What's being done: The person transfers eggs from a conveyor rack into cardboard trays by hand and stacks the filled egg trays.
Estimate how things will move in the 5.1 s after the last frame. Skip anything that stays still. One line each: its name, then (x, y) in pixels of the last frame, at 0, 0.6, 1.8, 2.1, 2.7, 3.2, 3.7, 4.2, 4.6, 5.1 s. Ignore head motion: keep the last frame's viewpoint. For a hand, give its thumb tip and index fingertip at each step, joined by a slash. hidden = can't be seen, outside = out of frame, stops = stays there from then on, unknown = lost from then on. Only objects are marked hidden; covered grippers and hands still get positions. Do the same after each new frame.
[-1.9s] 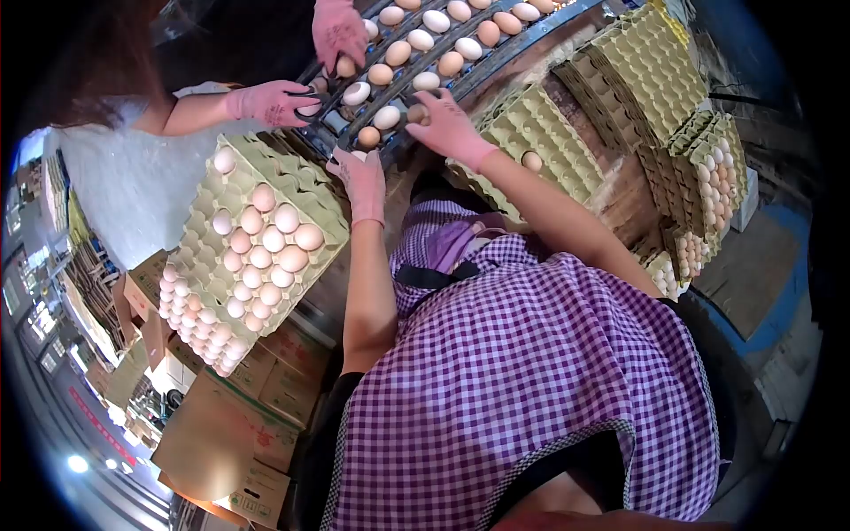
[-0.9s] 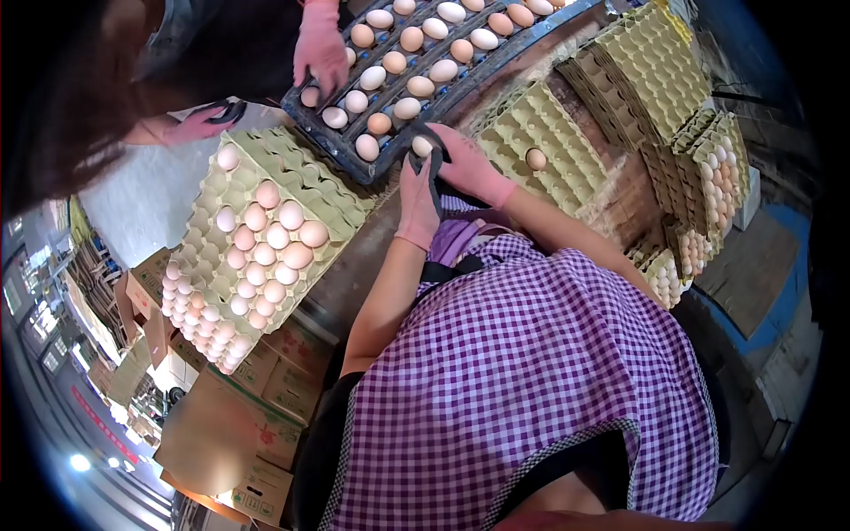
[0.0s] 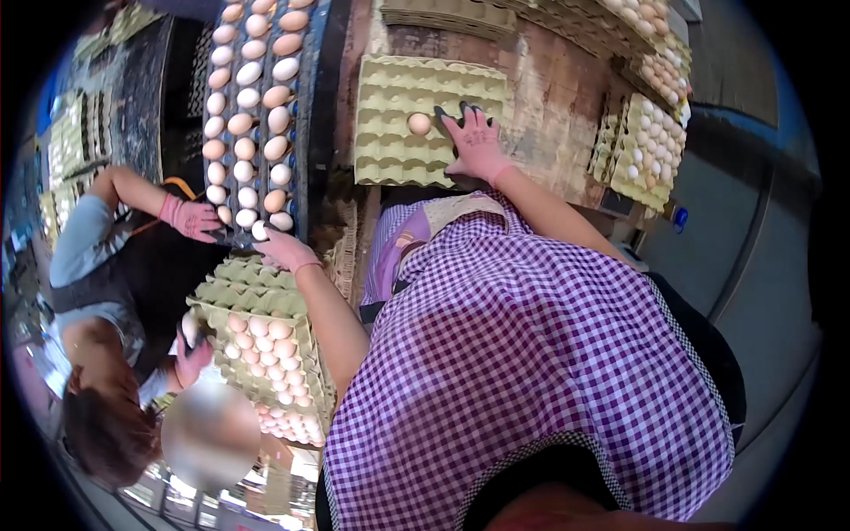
green cardboard egg tray: (428, 122) (550, 104) stops
brown egg: (420, 123) (548, 103) stops
cream egg: hidden hidden (391, 58) (424, 85) (412, 76) stops
white egg: hidden hidden (505, 70) (495, 112) (446, 108) (434, 100) (434, 100) (434, 100) hidden hidden
cream egg: hidden hidden hidden hidden hidden hidden hidden (384, 153) (443, 122) (533, 71)
cream egg: hidden hidden hidden hidden hidden hidden hidden (376, 173) (419, 144) (479, 110)
pale egg: hidden hidden hidden hidden hidden hidden hidden (439, 133) (466, 124) (554, 89)
pale speckled egg: hidden hidden hidden hidden hidden hidden hidden hidden (489, 133) (570, 95)
left hand: (264, 225)/(254, 241) (266, 240)/(252, 269) (345, 91)/(349, 73) (410, 138)/(406, 117) (385, 135)/(387, 125) (381, 138)/(368, 126) (410, 177)/(402, 163) (352, 171)/(363, 160) (411, 148)/(413, 141) (516, 85)/(508, 69)
right hand: (450, 169)/(448, 119) (558, 150)/(578, 108) (497, 87)/(493, 68) (493, 129)/(493, 117) (445, 125)/(442, 112) (454, 129)/(458, 111) (467, 180)/(470, 160) (427, 166)/(426, 159) (454, 159)/(465, 145) (533, 93)/(538, 91)

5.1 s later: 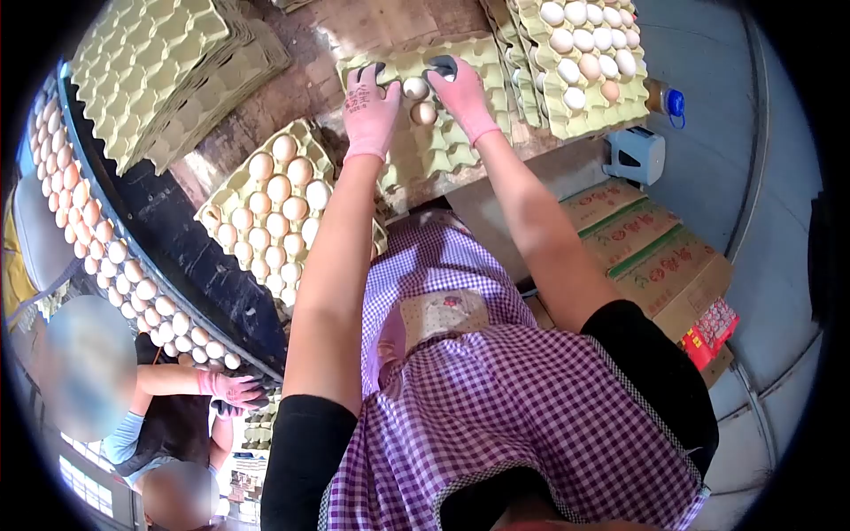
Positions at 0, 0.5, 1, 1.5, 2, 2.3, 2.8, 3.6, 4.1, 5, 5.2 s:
cream egg: (385, 77) (366, 137) stops
cream egg: (325, 219) (358, 143) stops
pale egg: (416, 89) (383, 138) stops
pale speckled egg: (446, 74) (389, 104) stops
cream egg: hidden hidden hidden (366, 239) (377, 213) (366, 235) (365, 154) (345, 272) (342, 277) hidden hidden
light brown egg: hidden hidden hidden (387, 226) (407, 196) (402, 210) (396, 127) (465, 136) hidden hidden hidden
pale egg: hidden hidden hidden hidden hidden hidden hidden hidden hidden (271, 353) (290, 337)
white egg: hidden hidden hidden hidden hidden hidden hidden hidden hidden (333, 255) (321, 269)
left hand: (398, 81)/(379, 67) (404, 180)/(384, 160) (320, 284)/(304, 279) (344, 270)/(312, 264) (395, 223)/(382, 202) (376, 241)/(358, 217) (378, 155)/(359, 143) (325, 249)/(322, 230) (324, 258)/(320, 241) (340, 263)/(318, 254) (318, 278)/(320, 264)
right hand: (423, 74)/(430, 64) (396, 134)/(395, 108) (339, 186)/(333, 157) (392, 210)/(387, 195) (422, 206)/(413, 185) (420, 214)/(405, 189) (407, 132)/(411, 108) (299, 158)/(283, 140) (259, 186)/(255, 172) (356, 207)/(340, 206) (346, 214)/(340, 240)

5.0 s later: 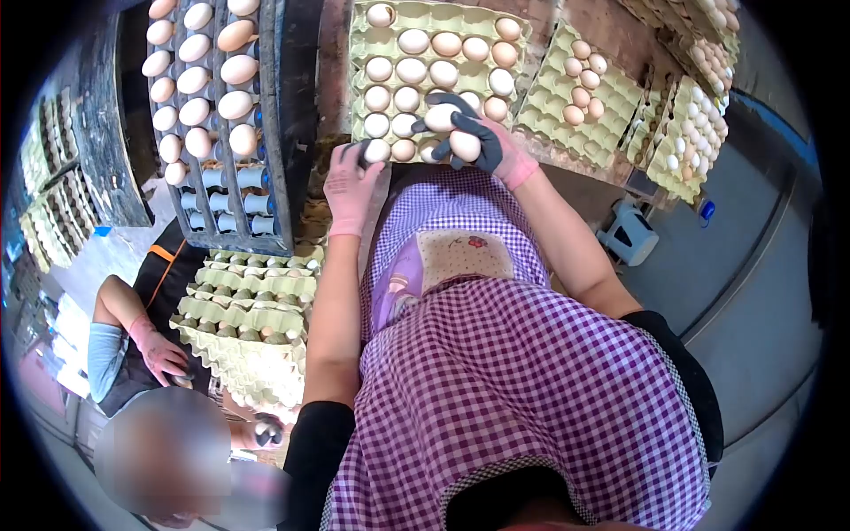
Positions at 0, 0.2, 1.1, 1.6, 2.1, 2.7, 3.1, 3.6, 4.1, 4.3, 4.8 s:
pale egg: (441, 117) (436, 134) (574, 69) (628, 116) stops
pale pink egg: (465, 145) (449, 157) (513, 116) (538, 101) (564, 156) hidden hidden hidden hidden hidden hidden
white egg: hidden hidden hidden hidden hidden (445, 84) (398, 87) (333, 96) (302, 121) hidden hidden
light brown egg: hidden hidden hidden hidden hidden (525, 116) (458, 90) (350, 66) (309, 89) hidden hidden
left hand: (377, 163)/(361, 142) (357, 159)/(361, 150) (501, 77)/(486, 56) (505, 81)/(497, 62) (461, 149)/(460, 142) (439, 90)/(441, 70) (473, 75)/(468, 71) (337, 106)/(310, 89) (266, 75)/(253, 67) (250, 107)/(225, 112) (372, 108)/(358, 83)
right hand: (460, 109)/(432, 103) (439, 111)/(409, 134) (510, 83)/(522, 75) (534, 91)/(544, 81) (499, 118)/(510, 97) (535, 101)/(517, 99) (487, 97)/(495, 80) (372, 70)/(351, 42) (340, 26)/outside (424, 34)/(421, 9) (463, 52)/(466, 29)

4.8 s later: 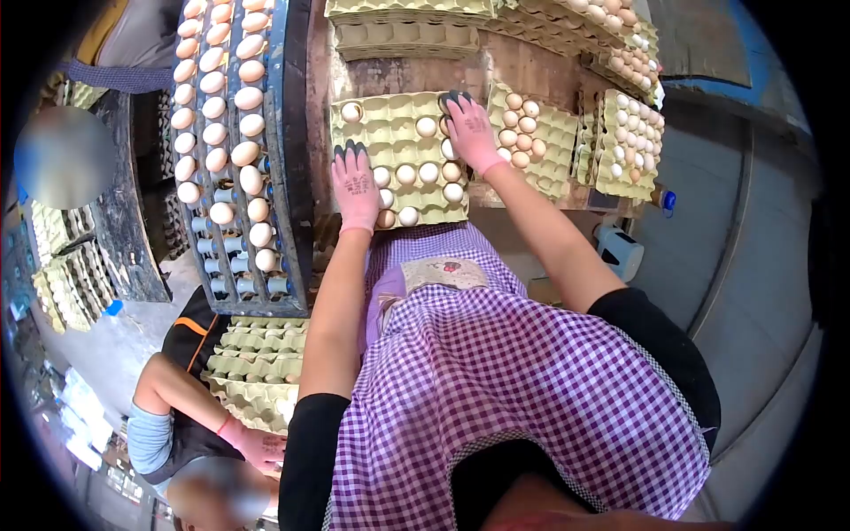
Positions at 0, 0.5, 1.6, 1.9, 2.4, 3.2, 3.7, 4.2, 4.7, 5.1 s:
white egg: hidden (322, 196) hidden hidden (318, 157) hidden hidden hidden hidden hidden
cream egg: hidden (462, 109) hidden hidden (354, 135) hidden hidden hidden hidden hidden
brown egg: hidden hidden hidden hidden hidden hidden hidden (435, 109) (452, 133) (468, 155)
white egg: hidden hidden hidden hidden hidden hidden hidden (356, 178) (353, 162) (402, 163)
left hand: (370, 170)/(359, 148) (318, 194)/(319, 179) (439, 182)/(438, 171) (447, 182)/(440, 183) (318, 178)/(299, 157) (298, 114)/(262, 91) (336, 161)/(318, 142) (336, 199)/(337, 177) (367, 163)/(366, 152) (394, 171)/(393, 155)
right hand: (448, 122)/(450, 102) (464, 97)/(458, 96) (454, 206)/(463, 185) (463, 204)/(469, 187) (372, 153)/(372, 113) (309, 99)/(288, 69) (442, 89)/(442, 64) (433, 119)/(441, 97) (435, 136)/(444, 120) (457, 154)/(444, 125)

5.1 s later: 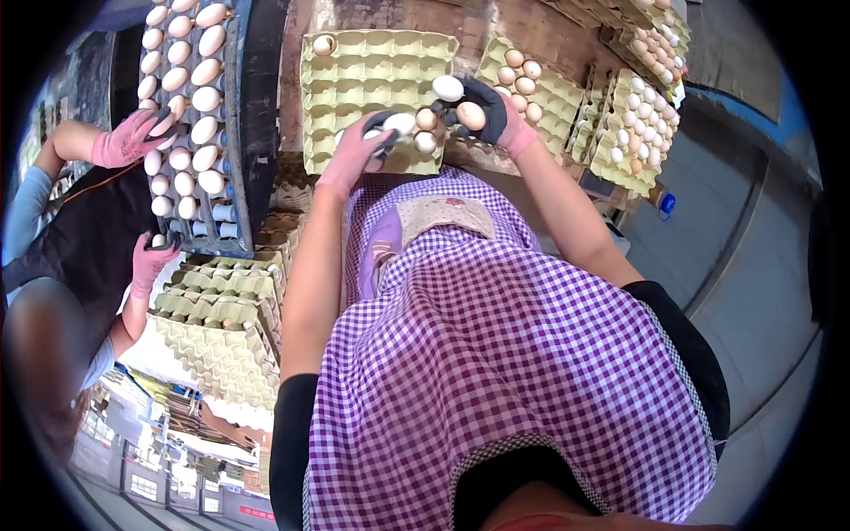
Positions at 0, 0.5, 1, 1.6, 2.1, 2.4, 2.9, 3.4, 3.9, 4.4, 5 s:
white egg: (448, 88) outside hidden hidden hidden hidden hidden hidden hidden hidden hidden
brown egg: (470, 115) (577, 10) hidden hidden hidden hidden hidden hidden hidden hidden hidden
white egg: (398, 125) (345, 150) (335, 186) hidden hidden hidden hidden hidden hidden hidden hidden
pale egg: (375, 138) (342, 179) (331, 219) hidden hidden hidden hidden hidden hidden hidden hidden
light brown egg: hidden hidden hidden (351, 163) (367, 152) (369, 155) (274, 155) hidden hidden hidden hidden
tan egg: (426, 118) (426, 118) (426, 118) (424, 114) (444, 94) (427, 81) (335, 89) (244, 111) hidden hidden hidden
white egg: hidden hidden hidden hidden (475, 110) (450, 106) (349, 114) (249, 136) hidden hidden hidden
white egg: hidden hidden hidden hidden hidden hidden hidden hidden hidden (314, 136) (369, 104)
cream egg with dark mark: (324, 45) (324, 45) (324, 45) (324, 45) (324, 45) (324, 45) (324, 45) (324, 45) (324, 45) (324, 45) (411, 22)
left hand: (390, 132)/(390, 116) (324, 150)/(352, 133) (319, 193)/(321, 177) (355, 175)/(344, 159) (371, 165)/(364, 153) (368, 172)/(348, 161) (277, 162)/(253, 167) (253, 174)/(236, 182) (302, 162)/(261, 167) (313, 146)/(315, 130) (346, 119)/(375, 106)
right hand: (458, 114)/(445, 84) outside unknown

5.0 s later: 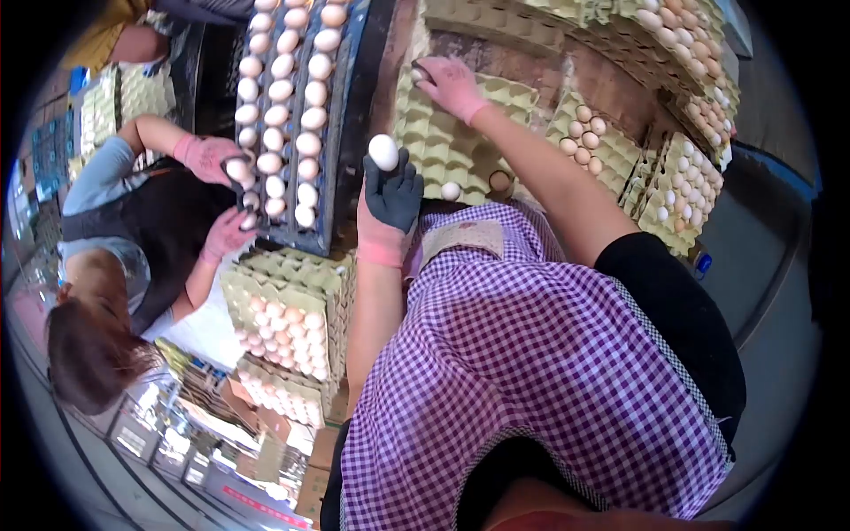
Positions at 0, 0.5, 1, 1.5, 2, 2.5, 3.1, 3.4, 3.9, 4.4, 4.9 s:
green cardboard egg tray: (462, 135) (462, 135) (442, 136) (425, 151) (480, 171) (480, 171) (480, 171) (479, 170) (572, 112) (616, 117) (619, 106)
white egg: (384, 151) (476, 126) hidden hidden hidden hidden hidden hidden hidden hidden hidden
cream egg with dark mark: (420, 74) (491, 130) hidden hidden hidden hidden hidden hidden hidden hidden hidden
white egg: hidden hidden hidden (466, 189) (480, 166) (405, 189) hidden hidden hidden hidden hidden
white egg: hidden hidden hidden hidden (413, 188) (381, 208) (332, 190) hidden hidden hidden hidden
left hand: (364, 164)/(389, 153) (457, 123)/(470, 131) (409, 182)/(415, 177) (425, 223)/(420, 199) (418, 197)/(415, 177) (381, 212)/(375, 199) (374, 194)/(350, 184) (437, 192)/(417, 167) (514, 114)/(512, 88) (344, 222)/(337, 214) (308, 285)/(298, 280)
right hand: (422, 86)/(419, 67) (477, 139)/(473, 107) (696, 15)/(697, 15) (522, 154)/(526, 131) (484, 177)/(479, 157) (400, 198)/(396, 181) (337, 177)/(337, 145) (488, 193)/(496, 176) (539, 184)/(558, 157) (582, 149)/(604, 120) (601, 138)/(613, 111)

